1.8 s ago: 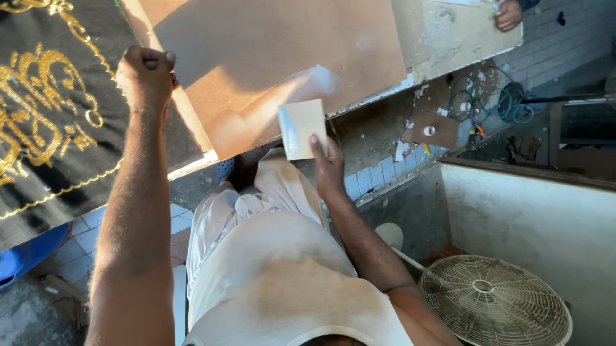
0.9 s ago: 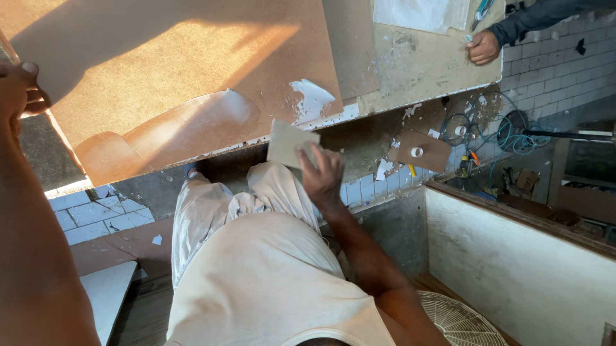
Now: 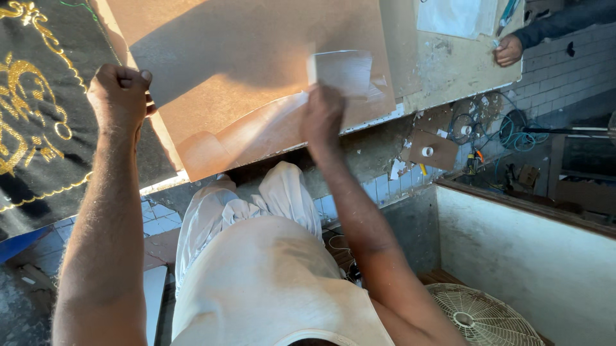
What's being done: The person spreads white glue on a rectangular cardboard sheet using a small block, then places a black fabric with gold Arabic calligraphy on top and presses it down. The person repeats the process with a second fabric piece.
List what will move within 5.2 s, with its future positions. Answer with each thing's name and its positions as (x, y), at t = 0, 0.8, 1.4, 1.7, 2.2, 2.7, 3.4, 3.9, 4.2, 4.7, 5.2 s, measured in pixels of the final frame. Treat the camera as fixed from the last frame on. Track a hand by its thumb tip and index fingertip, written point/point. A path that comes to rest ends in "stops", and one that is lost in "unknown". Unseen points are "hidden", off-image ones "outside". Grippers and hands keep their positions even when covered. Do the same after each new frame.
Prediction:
small square beige spreader block: (313, 70) (254, 120) (334, 122) (408, 120) (405, 118) (326, 164) (316, 117) (280, 154) (284, 180) (400, 165) (379, 83)
brown rectangular cardboard sheet: (255, 60) (274, 57) (251, 48) (188, 69) (275, 58) (279, 66) (288, 71) (296, 79) (299, 76) (312, 95) (265, 59)
left hand: (147, 74)/(139, 80) (165, 64)/(158, 74) (133, 60)/(131, 69) (109, 135)/(114, 144) (308, 164)/(310, 171) (223, 135)/(198, 89) (236, 132)/(214, 89) (239, 130)/(219, 87) (239, 133)/(219, 91) (277, 175)/(256, 131) (221, 174)/(198, 138)
right hand: (313, 95)/(310, 93) (262, 143)/(260, 133) (349, 131)/(343, 124) (420, 131)/(416, 121) (411, 132)/(405, 127) (339, 171)/(333, 162) (328, 134)/(328, 133) (291, 176)/(287, 166) (300, 194)/(298, 189) (408, 175)/(404, 167) (395, 91)/(389, 83)

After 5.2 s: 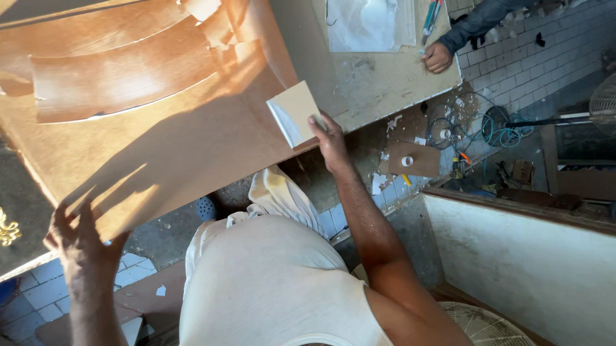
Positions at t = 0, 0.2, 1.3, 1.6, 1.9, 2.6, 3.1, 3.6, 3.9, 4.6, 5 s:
small square beige spreader block: (296, 114) (348, 67) (288, 133) (270, 169) (206, 179) (157, 190) (118, 200) (89, 133) (128, 221) (114, 231) (110, 183)
brown rectangular cardboard sheet: (149, 111) (159, 106) (149, 104) (154, 108) (156, 108) (150, 107) (144, 106) (140, 110) (140, 117) (145, 128) (142, 124)
left hand: (131, 233)/(88, 202) (125, 240)/(81, 219) (128, 233)/(89, 210) (134, 233)/(89, 203) (136, 231)/(88, 199) (137, 230)/(93, 202) (137, 227)/(81, 204) (142, 228)/(64, 214) (52, 210)/(56, 205) (64, 166)/(62, 170) (66, 168)/(62, 170)
right hand: (312, 120)/(309, 112) (358, 78)/(353, 76) (299, 150)/(292, 137) (288, 185)/(283, 173) (228, 197)/(225, 188) (190, 199)/(188, 196) (152, 201)/(153, 200) (131, 139)/(115, 133) (153, 218)/(148, 217) (152, 234)/(142, 228) (144, 195)/(135, 192)

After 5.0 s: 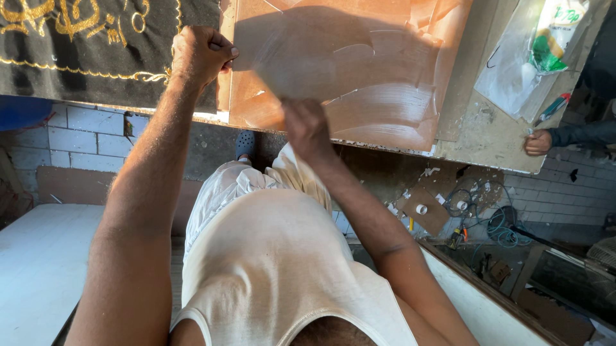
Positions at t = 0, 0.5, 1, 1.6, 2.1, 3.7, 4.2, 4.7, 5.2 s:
small square beige spreader block: (272, 84) (346, 105) (419, 55) (259, 129) (352, 111) (533, 80) (501, 97) (443, 140) (436, 152)
brown rectangular cardboard sheet: (342, 53) (346, 51) (346, 48) (350, 51) (352, 42) (353, 62) (402, 60) (414, 83) (391, 94)
left hand: (236, 47)/(231, 47) (235, 52)/(230, 51) (236, 49)/(230, 49) (238, 50)/(232, 49) (237, 52)/(229, 49) (246, 166)/(241, 161) (372, 164)/(369, 162) (305, 97)/(301, 73) (307, 99)/(303, 64)
right hand: (290, 111)/(285, 104) (360, 126)/(355, 120) (419, 62)/(418, 57) (292, 142)/(289, 132) (362, 141)/(359, 134) (540, 100)/(548, 93) (501, 117)/(511, 103) (455, 163)/(456, 156) (435, 174)/(443, 165)

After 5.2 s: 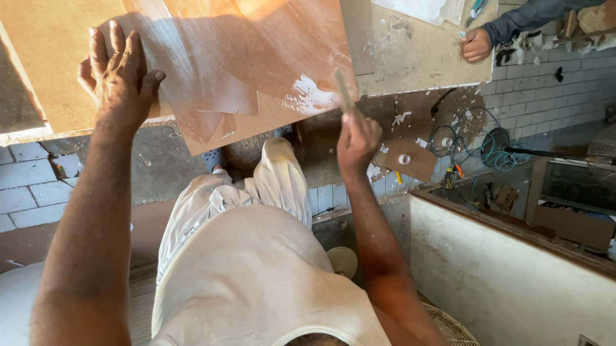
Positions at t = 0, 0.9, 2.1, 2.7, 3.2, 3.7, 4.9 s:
small square beige spreader block: (345, 94) (199, 133) (350, 113) (315, 64) (324, 59) (376, 52) (376, 52)
brown rectangular cardboard sheet: (241, 38) (251, 35) (244, 31) outside (167, 4) outside (186, 4)
black fabric with gold Arabic calligraphy: (12, 96) (12, 96) (12, 96) (12, 96) (12, 96) (12, 96) outside
left hand: (164, 78)/(134, 38) (170, 71)/(140, 28) (124, 101)/(81, 60) (89, 137)/(51, 117) (87, 135)/(48, 118) (89, 135)/(45, 111) outside
right hand: (346, 119)/(351, 106) (219, 153)/(214, 142) (366, 122)/(363, 119) (335, 68)/(330, 62) (345, 65)/(342, 61) (396, 95)/(389, 99) (149, 77)/(151, 74)

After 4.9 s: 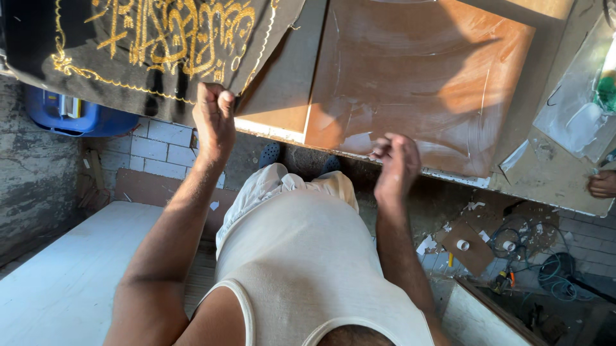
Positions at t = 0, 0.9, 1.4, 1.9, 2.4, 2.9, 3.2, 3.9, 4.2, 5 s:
black fabric with gold Arabic calligraphy: (164, 34) (227, 136) (355, 177) (374, 171) (392, 135) (386, 115) (387, 112) (388, 109) (388, 107) (383, 100)
left hand: (231, 92)/(224, 97) (173, 88)/(178, 88) (267, 162)/(271, 161) (285, 140)/(281, 134) outside/(335, 4) outside outside outside outside (312, 46)/(302, 46)
right hand: (399, 140)/(392, 135) (340, 213)/(335, 204) (474, 226)/(477, 221) (520, 203)/(523, 200) (592, 91)/(584, 92) (542, 35)/(542, 33) (540, 31)/(541, 31) (543, 21)/(543, 20) (543, 17)/(538, 21) (515, 114)/(514, 114)

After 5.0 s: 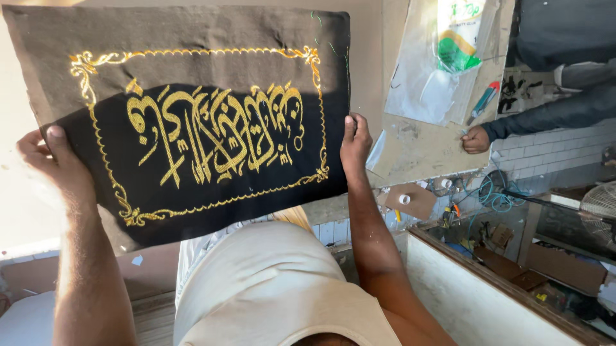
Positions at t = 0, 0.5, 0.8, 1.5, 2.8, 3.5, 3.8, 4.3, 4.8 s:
left hand: (51, 129)/(42, 129) (40, 126)/(48, 136) (53, 171)/(67, 193) (59, 188)/(78, 202) (7, 13)/(17, 49) outside/(16, 19) outside/(15, 23) outside/(13, 27) outside/(13, 27)
right hand: (348, 115)/(351, 112) (345, 111)/(345, 112) (346, 140)/(348, 140) (349, 150)/(349, 149) (344, 22)/(348, 39) (345, 20)/(346, 43) (344, 21)/(345, 46) (213, 47)/(220, 16) (273, 62)/(315, 18)

